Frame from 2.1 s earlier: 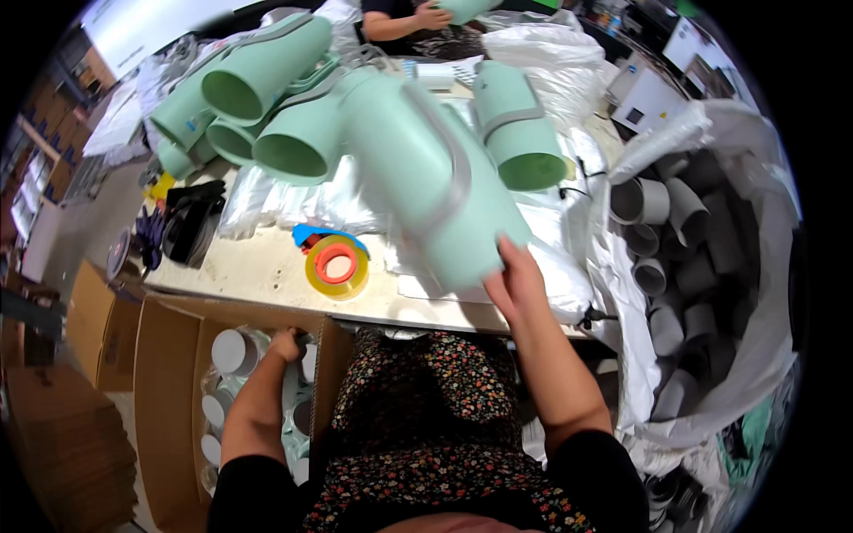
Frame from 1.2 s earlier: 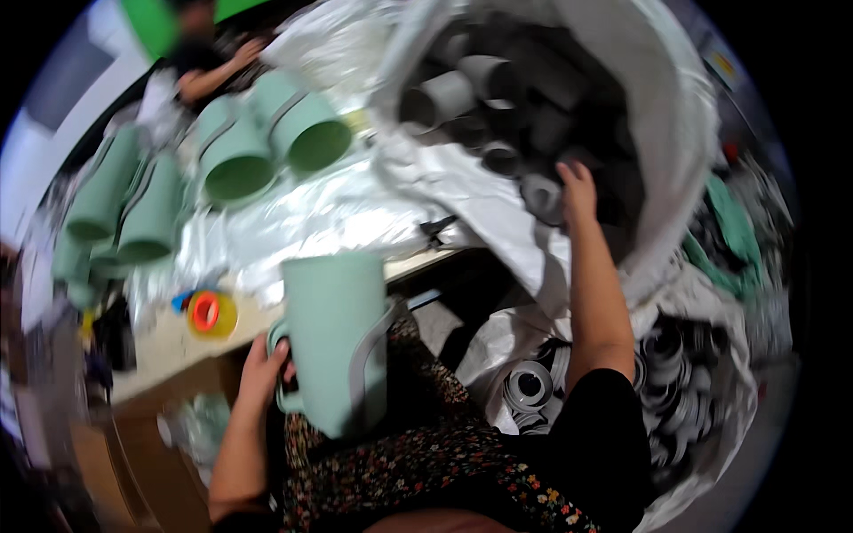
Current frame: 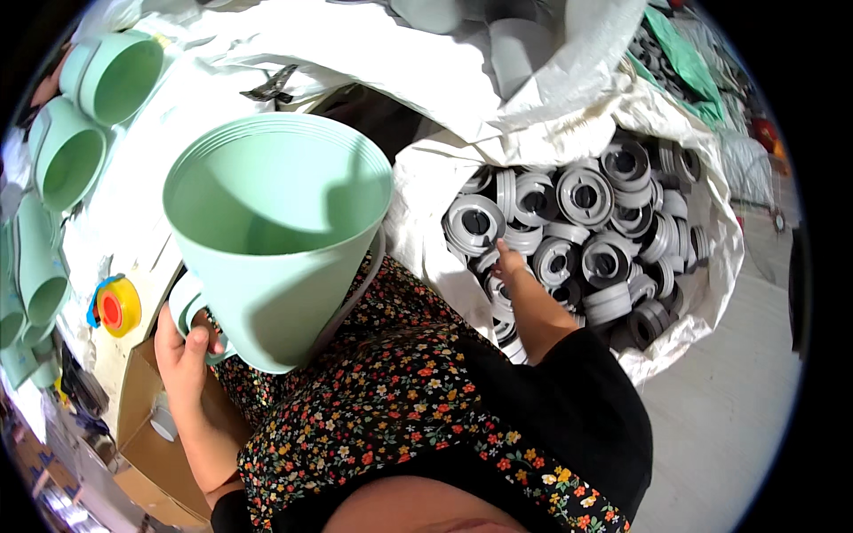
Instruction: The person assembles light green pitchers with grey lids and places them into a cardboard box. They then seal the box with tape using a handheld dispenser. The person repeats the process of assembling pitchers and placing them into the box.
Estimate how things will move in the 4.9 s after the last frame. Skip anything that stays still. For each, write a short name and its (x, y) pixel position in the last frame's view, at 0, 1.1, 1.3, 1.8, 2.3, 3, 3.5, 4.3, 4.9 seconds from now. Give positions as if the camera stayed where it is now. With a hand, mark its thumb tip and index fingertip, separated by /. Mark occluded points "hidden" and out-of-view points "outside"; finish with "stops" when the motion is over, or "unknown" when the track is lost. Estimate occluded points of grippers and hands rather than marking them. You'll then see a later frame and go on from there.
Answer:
light green pitcher: (277, 247) (140, 428) (133, 436) outside (125, 434) (97, 395) (108, 433) (123, 510) (197, 251)
grey cup-shaped cap: hidden (213, 421) (208, 424) (218, 475) hidden hidden hidden hidden (275, 349)
round grey lid: hidden (272, 171) (253, 189) (182, 171) (123, 193) (219, 202) (231, 206) (268, 243) (151, 105)
clear plastic bag: hidden hidden hidden hidden hidden (123, 191) (109, 206) (64, 305) (201, 228)
left hand: (195, 329)/(193, 291) (246, 335)/(226, 307) (242, 343)/(228, 318) (198, 367)/(203, 339) (334, 355)/(292, 292) (144, 315)/(193, 228) (151, 320)/(182, 246) (184, 323)/(173, 322) (190, 390)/(172, 390)
right hand: (498, 239)/(496, 251) (368, 268)/(331, 164) (361, 290)/(304, 192) (243, 210)/(194, 141) (141, 186)/(131, 148) (144, 113)/(138, 108) (161, 168)/(172, 181) (389, 270)/(365, 252) (321, 219)/(308, 195)

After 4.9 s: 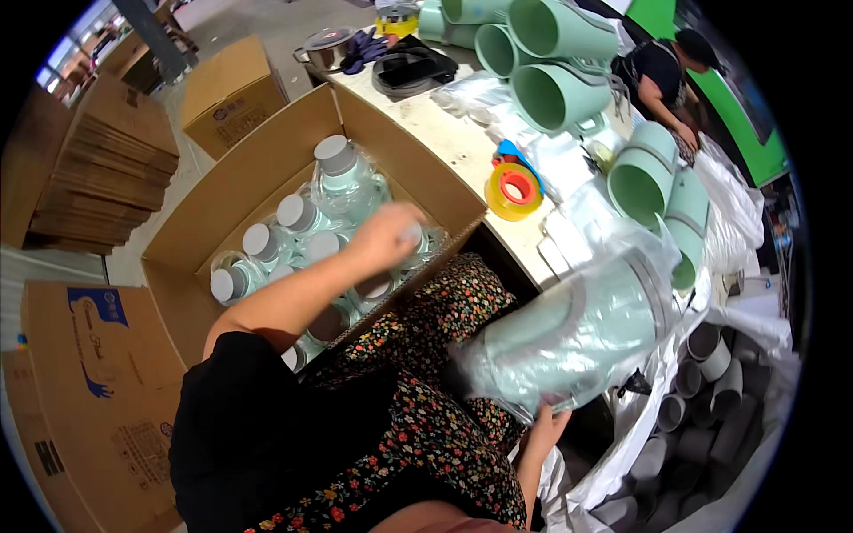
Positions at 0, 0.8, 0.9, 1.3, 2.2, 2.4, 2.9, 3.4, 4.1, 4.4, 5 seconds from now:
light green pitcher: (566, 333) (487, 171) (411, 165) (370, 187) (348, 198) (340, 187) (325, 169) (325, 169) (325, 169) (317, 175) (315, 179)
grey cup-shaped cap: (462, 370) (538, 352) (475, 249) (366, 181) (331, 183) (324, 172) (308, 145) (308, 145) (308, 145) (311, 156) (318, 169)
round grey lid: (653, 290) (361, 34) (311, 98) hidden hidden hidden hidden hidden hidden hidden hidden
clear plastic bag: (570, 326) (478, 168) (410, 169) (364, 176) (353, 193) (346, 183) (328, 168) (328, 168) (328, 168) (316, 177) (314, 181)
large cardboard box: (307, 233) (307, 233) (307, 233) (307, 233) (307, 233) (307, 233) (304, 239) (279, 240) (279, 227) (282, 230) (283, 233)
left hand: (413, 245)/(419, 224) (431, 245)/(433, 248) (431, 249)/(435, 251) (371, 221)/(374, 191) (344, 176)/(340, 151) (336, 160)/(332, 135) (220, 325)/(212, 302) (197, 349)/(192, 349) (246, 275)/(234, 262) (250, 287)/(236, 270) (252, 294)/(239, 274)
right hand: (542, 406)/(557, 394) (479, 174)/(460, 173) (434, 158)/(416, 161) (395, 170)/(384, 166) (419, 270)/(432, 266) (417, 268)/(426, 263) (425, 277)/(435, 266) (398, 254)/(408, 245) (285, 176)/(292, 170) (254, 140)/(262, 135) (288, 155)/(294, 151)

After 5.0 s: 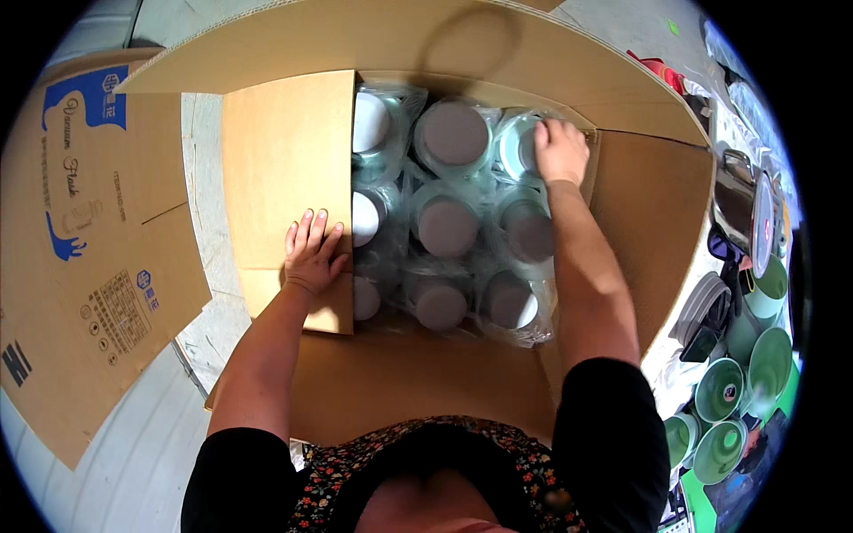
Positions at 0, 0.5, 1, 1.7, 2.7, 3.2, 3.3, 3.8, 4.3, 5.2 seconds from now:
large cardboard box: (440, 213) (434, 226) (414, 224) (430, 222) (423, 219) (430, 208) stops
blue and orange tape dispenser with yellow tape roll: (602, 438) (602, 438) (602, 438) (602, 438) (602, 438) (602, 438) (601, 436) (581, 323) (415, 191) (373, 246)
left hand: (343, 256)/(341, 224) (345, 257)/(343, 226) (435, 294)/(463, 271) (409, 254)/(406, 203) (355, 237)/(364, 205) (584, 428)/(595, 429) (585, 461)/(592, 464) (562, 371)/(593, 333) (412, 231)/(429, 181) (367, 259)/(365, 225)
right hand: (543, 123)/(552, 120) (666, 319)/(677, 298) (484, 377)/(479, 340) (495, 291)/(485, 277) (478, 266)/(484, 235) (463, 241)/(473, 218) (462, 244)/(471, 220) (469, 236)/(483, 214) (493, 254)/(506, 229) (454, 244)/(441, 239)

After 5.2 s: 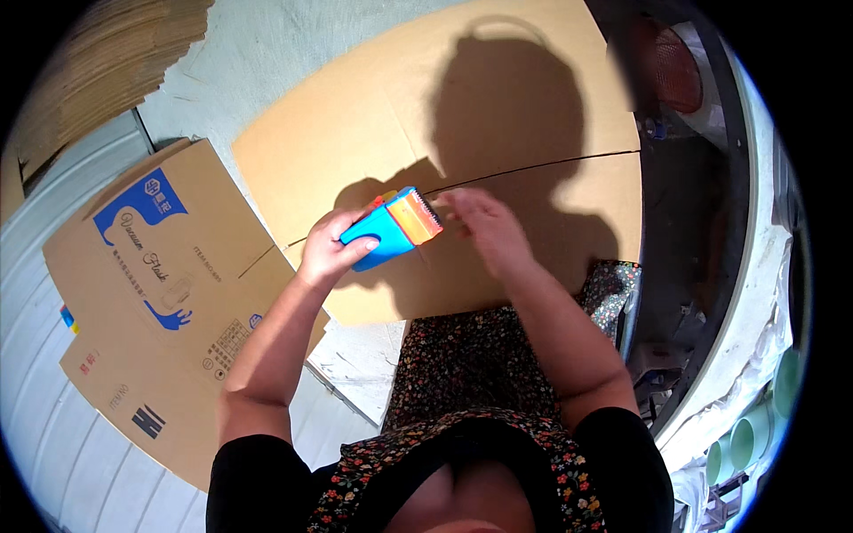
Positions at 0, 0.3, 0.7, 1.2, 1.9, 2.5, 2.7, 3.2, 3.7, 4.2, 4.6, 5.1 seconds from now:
blue and orange tape dispenser with yellow tape roll: (389, 229) (408, 223) (568, 171) (556, 173) (551, 173) (590, 160) (351, 230) (265, 259) (278, 293) (283, 293) (267, 264) (273, 290)
left hand: (377, 246)/(372, 214) (396, 232)/(386, 205) (574, 157)/(542, 149) (552, 166)/(524, 153) (554, 167)/(529, 159) (573, 164)/(550, 156) (334, 250)/(341, 220) (273, 301)/(264, 272) (274, 329)/(277, 318) (289, 323)/(283, 304) (273, 302)/(268, 280) (271, 323)/(275, 314)
right hand: (456, 196)/(447, 197) (468, 176)/(459, 187) (599, 138)/(594, 141) (653, 150)/(639, 139) (641, 132)/(631, 143) (634, 133)/(628, 123) (578, 108)/(585, 79) (399, 191)/(386, 170) (422, 271)/(416, 254) (325, 162)/(333, 153) (358, 218)/(361, 198) (367, 292)/(380, 275)

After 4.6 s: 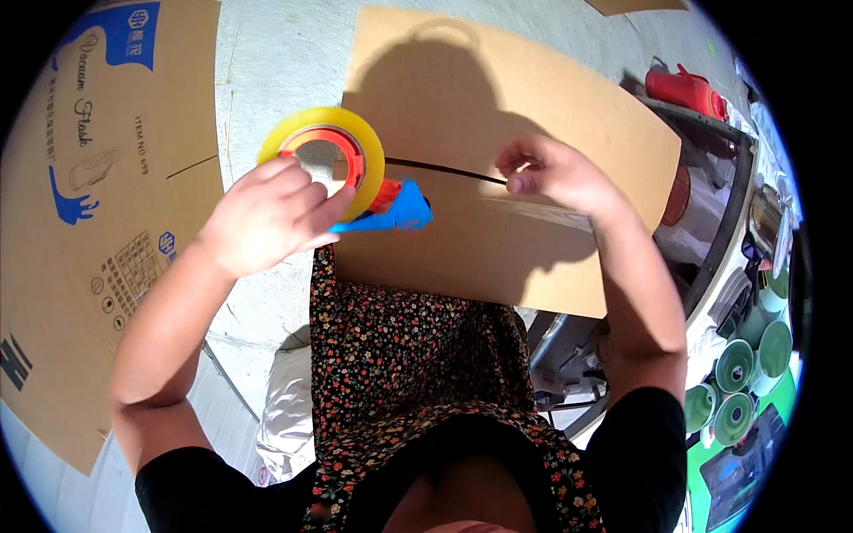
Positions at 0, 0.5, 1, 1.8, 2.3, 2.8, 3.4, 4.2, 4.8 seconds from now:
blue and orange tape dispenser with yellow tape roll: (340, 176) (349, 216) (342, 232) (348, 241) (335, 238) (336, 235) (341, 240) (355, 266) (343, 259)
left hand: (320, 232)/(339, 198) (319, 262)/(353, 252) (318, 266)/(347, 254) (325, 280)/(353, 269) (319, 274)/(342, 261) (315, 275)/(339, 256) (320, 290)/(346, 277) (334, 310)/(357, 300) (322, 306)/(346, 292)
right hand: (507, 191)/(500, 171) (468, 265)/(467, 250) (477, 182)/(477, 150) (497, 255)/(497, 242) (524, 288)/(582, 265) (516, 276)/(573, 259) (468, 268)/(431, 232) (457, 301)/(458, 286) (456, 270)/(421, 218)

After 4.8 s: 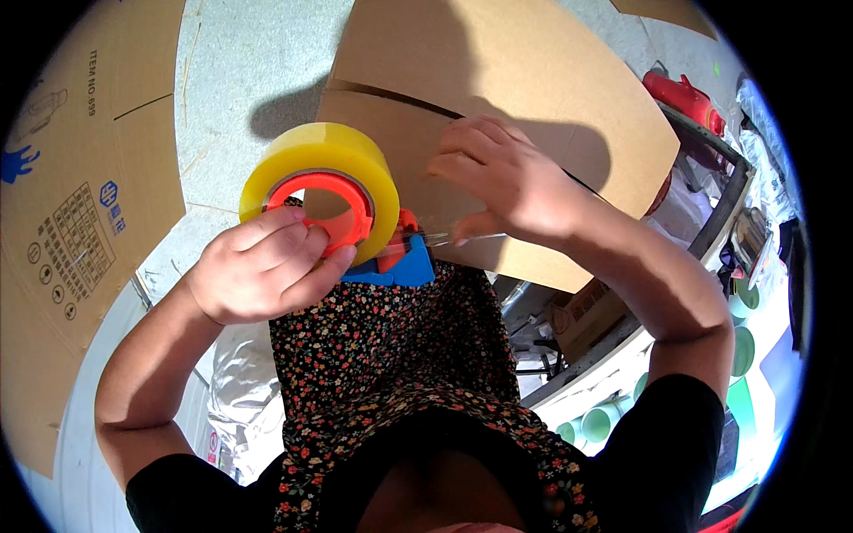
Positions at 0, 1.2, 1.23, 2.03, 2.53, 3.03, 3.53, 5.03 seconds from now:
blue and orange tape dispenser with yellow tape roll: (336, 209) (327, 208) (328, 208) (326, 213) (333, 161) (299, 96) (257, 80) hidden
left hand: (304, 269)/(340, 252) (296, 267)/(335, 254) (297, 267)/(335, 254) (295, 268)/(332, 258) (306, 205)/(313, 151) (276, 89)/(282, 65) (300, 86)/(286, 85) unknown
right hand: (468, 233)/(439, 167) (478, 243)/(496, 207) (478, 244)/(497, 209) (481, 253)/(494, 245) (481, 270)/(489, 236) (415, 178)/(407, 134) (389, 165)/(379, 114) unknown

